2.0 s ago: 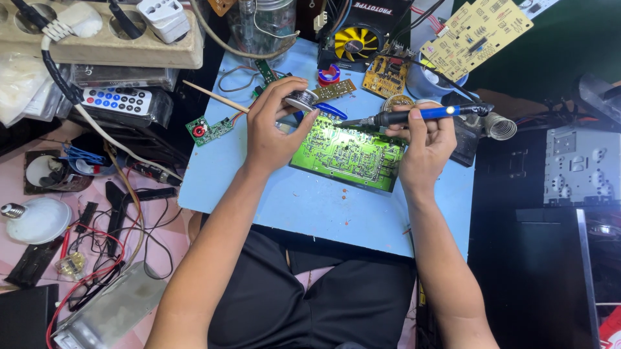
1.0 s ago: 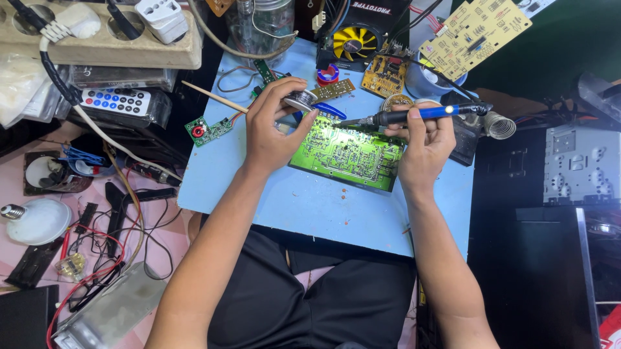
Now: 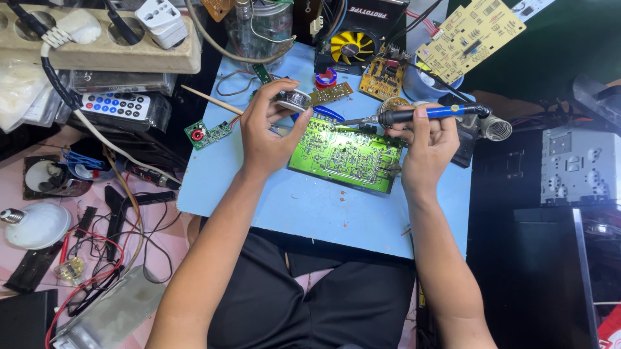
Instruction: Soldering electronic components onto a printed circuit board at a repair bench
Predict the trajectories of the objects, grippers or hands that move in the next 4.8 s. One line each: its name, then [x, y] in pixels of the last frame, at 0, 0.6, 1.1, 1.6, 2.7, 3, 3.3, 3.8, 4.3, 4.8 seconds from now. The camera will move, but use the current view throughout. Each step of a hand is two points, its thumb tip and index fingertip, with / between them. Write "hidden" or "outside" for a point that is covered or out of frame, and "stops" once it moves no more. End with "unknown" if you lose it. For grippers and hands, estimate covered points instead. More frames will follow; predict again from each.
left hand: [309, 108]/[294, 88] [309, 108]/[292, 87] [308, 108]/[292, 88] [308, 108]/[292, 88] [309, 108]/[292, 88] [309, 108]/[292, 88] [309, 108]/[292, 88] [307, 108]/[289, 86] [300, 101]/[279, 82] [298, 101]/[277, 81]

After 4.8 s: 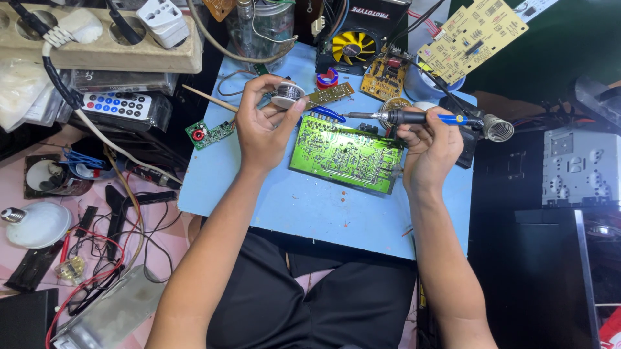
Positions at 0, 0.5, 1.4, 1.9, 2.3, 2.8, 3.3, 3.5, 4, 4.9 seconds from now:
blue soldering iron: [419, 117] [418, 117] [416, 118] [415, 115] [417, 113] [419, 113] [419, 114] [416, 113] [425, 108] [428, 107]
left hand: [300, 101]/[279, 82] [301, 101]/[280, 83] [303, 103]/[282, 83] [291, 94]/[266, 75] [293, 94]/[269, 76] [293, 95]/[270, 76] [294, 97]/[272, 77] [294, 97]/[272, 77] [294, 97]/[271, 76] [302, 103]/[280, 82]
right hand: [432, 113]/[426, 112] [432, 111]/[426, 111] [429, 112]/[423, 111] [420, 111]/[438, 106] [444, 115]/[442, 109] [461, 118]/[441, 109] [468, 122]/[442, 110] [455, 116]/[436, 109] [460, 111]/[457, 105] [453, 106]/[463, 99]

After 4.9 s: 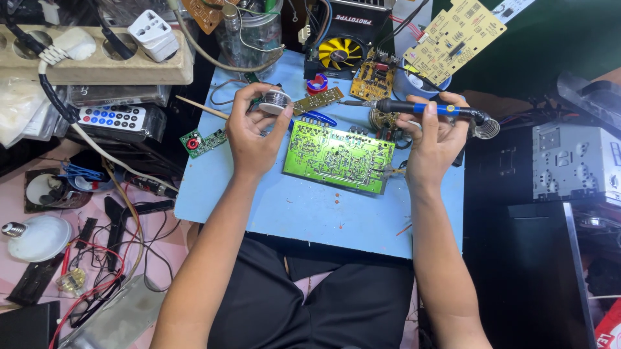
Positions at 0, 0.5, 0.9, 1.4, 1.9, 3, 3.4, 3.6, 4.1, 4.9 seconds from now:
blue soldering iron: [412, 108] [409, 107] [408, 107] [405, 114] [399, 118] [403, 115] [412, 113] [417, 110] [422, 105] [428, 108]
spool of solder wire: [275, 102] [273, 102] [273, 102] [276, 107] [281, 111] [280, 109] [277, 108] [276, 106] [282, 112] [255, 95]
left hand: [290, 109]/[268, 89] [287, 109]/[267, 89] [287, 108]/[267, 89] [294, 111]/[277, 96] [299, 115]/[284, 101] [297, 113]/[282, 101] [287, 107]/[288, 93] [282, 103]/[288, 97] [294, 110]/[297, 107] [261, 103]/[271, 98]
right hand: [436, 106]/[446, 98] [447, 107]/[445, 104] [443, 104]/[443, 103] [419, 103]/[422, 101] [411, 107]/[415, 105] [421, 103]/[423, 103] [434, 105]/[432, 103] [423, 106]/[438, 101] [425, 100]/[430, 97] [431, 99]/[437, 101]

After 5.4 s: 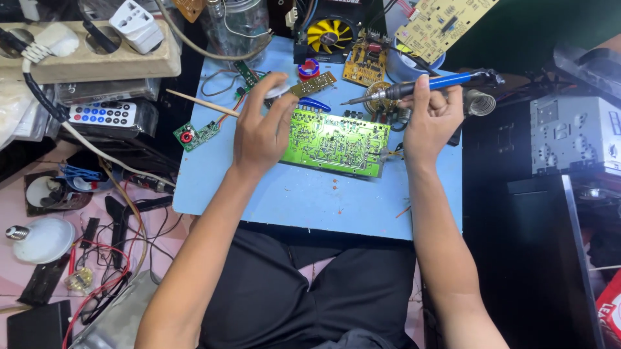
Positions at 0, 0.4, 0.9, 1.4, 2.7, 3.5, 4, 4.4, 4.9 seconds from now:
blue soldering iron: [419, 86] [417, 91] [406, 95] [374, 109] [367, 113] stops
spool of solder wire: [277, 92] [262, 98] [238, 93] [231, 99] stops
left hand: [292, 102]/[295, 101] [275, 105]/[281, 101] [242, 93]/[251, 89] [225, 92]/[236, 85] stops
right hand: [423, 77]/[429, 79] [418, 80]/[423, 81] [406, 84]/[414, 77] [369, 108]/[380, 101] [361, 112]/[372, 104] [359, 114]/[370, 106] stops

